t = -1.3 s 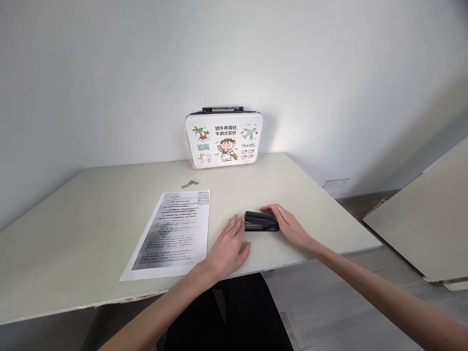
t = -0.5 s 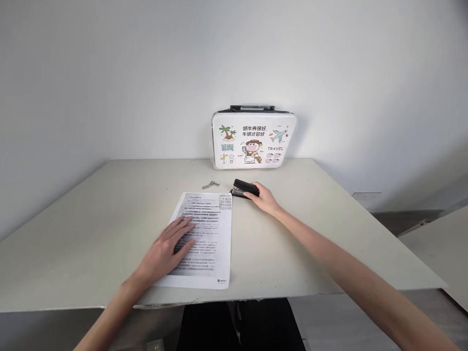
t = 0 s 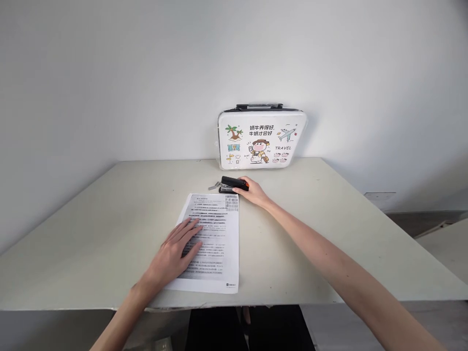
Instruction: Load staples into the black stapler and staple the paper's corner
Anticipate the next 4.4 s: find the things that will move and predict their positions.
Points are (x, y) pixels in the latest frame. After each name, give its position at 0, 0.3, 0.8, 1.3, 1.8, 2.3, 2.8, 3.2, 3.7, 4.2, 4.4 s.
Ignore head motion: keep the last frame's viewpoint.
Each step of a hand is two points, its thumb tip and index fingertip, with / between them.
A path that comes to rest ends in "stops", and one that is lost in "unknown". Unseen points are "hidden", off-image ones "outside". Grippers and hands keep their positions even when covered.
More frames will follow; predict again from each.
black stapler: (234, 185) (236, 185) (236, 185) (236, 185) (236, 185) (238, 183) (280, 203) (305, 234) (297, 234) (300, 237) (301, 236)
left hand: (200, 244)/(204, 227) (198, 237)/(199, 221) (186, 220)/(184, 209) (186, 219)/(184, 208) (196, 198)/(196, 189) (234, 182)/(234, 178) (273, 203)/(274, 195) (301, 236)/(300, 226) (256, 232)/(250, 214) (228, 207)/(228, 200) (221, 191)/(221, 188)
right hand: (234, 189)/(236, 183) (263, 192)/(265, 185) (287, 201)/(286, 203) (289, 201)/(288, 203) (289, 200)/(287, 203) (290, 199)/(288, 202) (300, 193)/(295, 197) (318, 210)/(306, 215) (315, 213)/(305, 211) (316, 222)/(306, 224) (310, 228)/(302, 227)

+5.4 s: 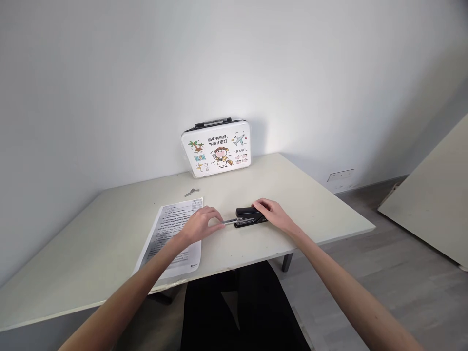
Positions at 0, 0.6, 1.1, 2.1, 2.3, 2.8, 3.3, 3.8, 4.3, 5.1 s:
strip of staples: (188, 194) (188, 193) (213, 207) (219, 212) (221, 219) (224, 222) (227, 222) hidden hidden hidden
left hand: (226, 226)/(222, 225) (191, 192)/(188, 196) (211, 204)/(215, 207) (218, 212)/(221, 210) (222, 219)/(224, 217) (228, 222)/(229, 221) (229, 223)/(229, 222) (227, 232)/(227, 230) (242, 229)/(240, 224) (241, 233)/(238, 224)

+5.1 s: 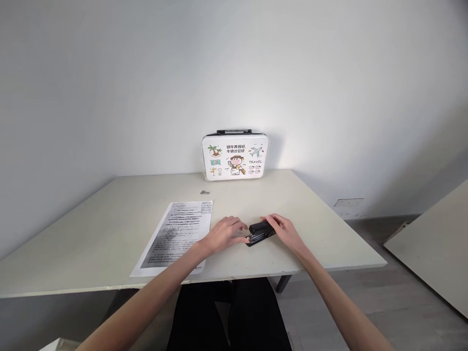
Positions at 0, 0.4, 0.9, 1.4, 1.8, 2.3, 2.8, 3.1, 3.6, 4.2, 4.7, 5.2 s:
printed paper sheets: (179, 236) (179, 237) (191, 249) (210, 256) (216, 262) (217, 264) (216, 268) (215, 269) (218, 273) (222, 273) stops
left hand: (251, 242)/(247, 233) (188, 280)/(193, 243) (193, 288)/(209, 265) (214, 301)/(228, 274) (225, 324)/(235, 277) (242, 251)/(246, 233) (240, 248)/(244, 235) (239, 249)/(245, 239) (242, 254)/(250, 249) (243, 255)/(252, 246) stops
right hand: (267, 217)/(263, 223) (266, 220)/(264, 227) (266, 219)/(265, 227) (266, 218)/(264, 226) (267, 218)/(265, 226) (267, 217)/(265, 226) (268, 220)/(269, 232) (268, 220)/(270, 234) (248, 212)/(251, 222) (249, 218)/(250, 228) (249, 220)/(251, 230) (250, 221)/(249, 223)

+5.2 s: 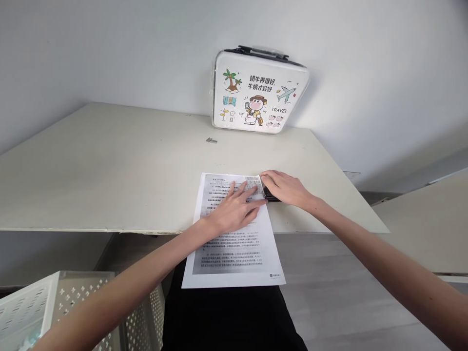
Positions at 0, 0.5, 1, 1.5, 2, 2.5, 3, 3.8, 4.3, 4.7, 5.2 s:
black stapler: (273, 194) (273, 193) (270, 193) (270, 193) (269, 192) (270, 192) (270, 192) (269, 192) (264, 191) (278, 188) (274, 186)
printed paper sheets: (233, 227) (231, 223) (231, 222) (231, 221) (230, 220) (230, 220) (229, 220) (229, 217) (224, 210) stops
left hand: (258, 210)/(268, 202) (256, 208)/(266, 203) (256, 209)/(265, 202) (256, 210)/(265, 201) (255, 209)/(266, 200) (255, 210)/(266, 200) (255, 209)/(265, 199) (255, 209)/(264, 200) (245, 214)/(255, 205) (245, 215)/(254, 204) (240, 210)/(249, 194)
right hand: (266, 177)/(260, 179) (266, 177)/(260, 180) (264, 177)/(259, 180) (264, 177)/(258, 180) (264, 177)/(257, 177) (264, 176)/(259, 174) (263, 176)/(257, 176) (263, 176)/(256, 177) (260, 179)/(252, 174) (258, 180)/(251, 173) (270, 185)/(263, 181)

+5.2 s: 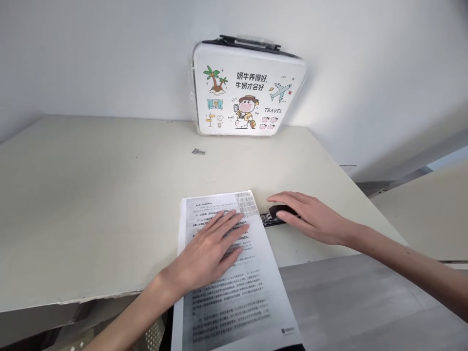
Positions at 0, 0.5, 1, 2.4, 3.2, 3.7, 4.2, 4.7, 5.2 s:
black stapler: (282, 214) (309, 201) (340, 186) (230, 173) (233, 173) (232, 167) (235, 162) (238, 164) (243, 165)
printed paper sheets: (227, 269) (231, 263) (286, 186) (310, 180) stops
left hand: (242, 250)/(252, 226) (202, 292)/(217, 250) (283, 201)/(274, 176) (204, 160)/(205, 162) (191, 150)/(197, 157) (197, 161)/(214, 164) (197, 158)/(202, 164) (216, 173)/(217, 162) (215, 171)/(212, 171)
right hand: (278, 216)/(267, 206) (312, 207)/(306, 200) (337, 190)/(333, 186) (239, 171)/(233, 170) (238, 178)/(237, 172) (247, 175)/(235, 179) (253, 172)/(241, 171) (254, 172)/(244, 168) (246, 170)/(251, 164)

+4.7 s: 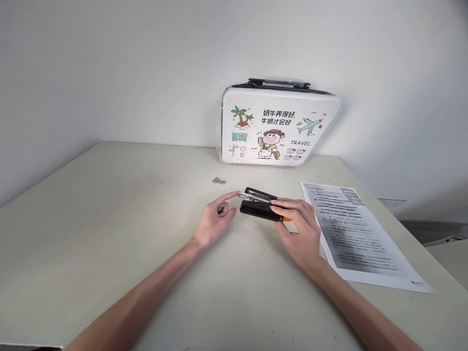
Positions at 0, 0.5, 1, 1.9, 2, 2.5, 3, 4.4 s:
black stapler: (264, 206) (268, 202) (214, 190) (214, 181) stops
strip of staples: (221, 209) (220, 208) (222, 216) (271, 215) (308, 213) (388, 215) (395, 219) (395, 219)
left hand: (238, 210)/(240, 195) (238, 209)/(234, 207) (231, 199)/(229, 211) (237, 199)/(253, 202) (236, 198)/(249, 199) (237, 197)/(248, 198) (238, 198)/(248, 201) (238, 198)/(249, 204)
right hand: (282, 215)/(270, 211) (272, 208)/(277, 199) (217, 194)/(222, 185) (271, 218)/(269, 215) (307, 219)/(304, 216) (390, 216)/(388, 217) (370, 248)/(368, 231) (370, 259)/(369, 242)

